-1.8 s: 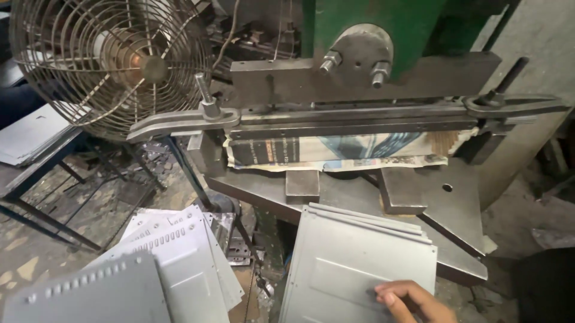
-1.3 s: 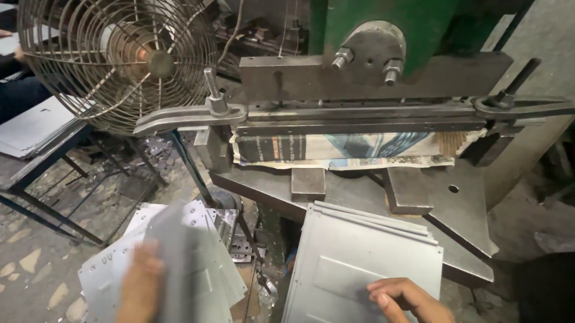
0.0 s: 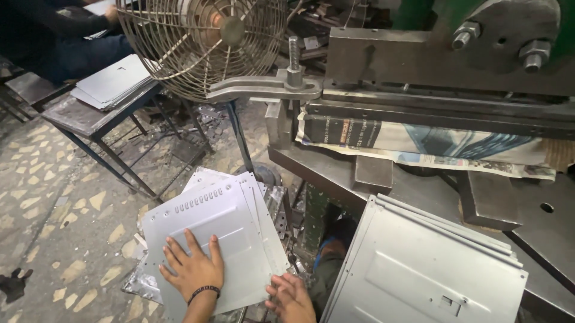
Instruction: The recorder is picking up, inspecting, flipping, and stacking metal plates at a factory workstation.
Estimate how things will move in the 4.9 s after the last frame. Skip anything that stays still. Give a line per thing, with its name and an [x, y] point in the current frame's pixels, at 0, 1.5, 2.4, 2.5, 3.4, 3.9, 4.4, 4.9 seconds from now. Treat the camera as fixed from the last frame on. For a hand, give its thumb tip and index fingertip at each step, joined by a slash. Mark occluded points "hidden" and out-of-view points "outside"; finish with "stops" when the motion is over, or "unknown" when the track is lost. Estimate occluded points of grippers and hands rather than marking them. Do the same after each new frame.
louvered gray metal plate: [211, 251] [214, 220] [475, 185] [475, 185] [411, 247] [455, 208] [474, 183] [471, 187]
left hand: [214, 239]/[184, 229] [135, 246]/[138, 245] [419, 196]/[424, 204] [419, 196]/[425, 203] [371, 162]/[369, 159] [390, 170]/[356, 150] [403, 160]/[400, 181] [401, 164]/[399, 185]

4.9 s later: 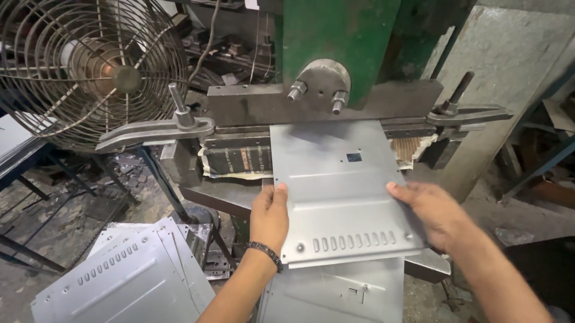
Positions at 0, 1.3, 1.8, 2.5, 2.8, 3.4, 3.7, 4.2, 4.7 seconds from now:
louvered gray metal plate: [341, 191] hidden [337, 294] stops
right hand: [392, 187]/[386, 191] [354, 258]/[346, 263] [392, 177]/[385, 183] [393, 177]/[385, 184] [401, 179]/[389, 187] [354, 304]/[343, 296] [348, 310]/[347, 294] [399, 214]/[388, 218] [401, 184]/[391, 192]

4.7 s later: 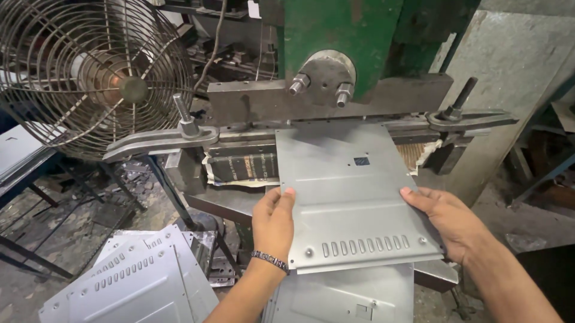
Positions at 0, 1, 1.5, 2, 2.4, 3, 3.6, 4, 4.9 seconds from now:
louvered gray metal plate: [128, 300] [128, 300] [197, 265] [221, 253] [326, 196] [335, 194] [331, 228] [262, 286] [331, 193]
left hand: [290, 191]/[298, 192] [274, 251]/[275, 236] unknown
right hand: [404, 192]/[395, 200] [421, 255]/[417, 263] [426, 256]/[424, 263] [352, 263]/[337, 273] [393, 198]/[386, 205] [396, 198]/[388, 205] [388, 248]/[379, 243] unknown

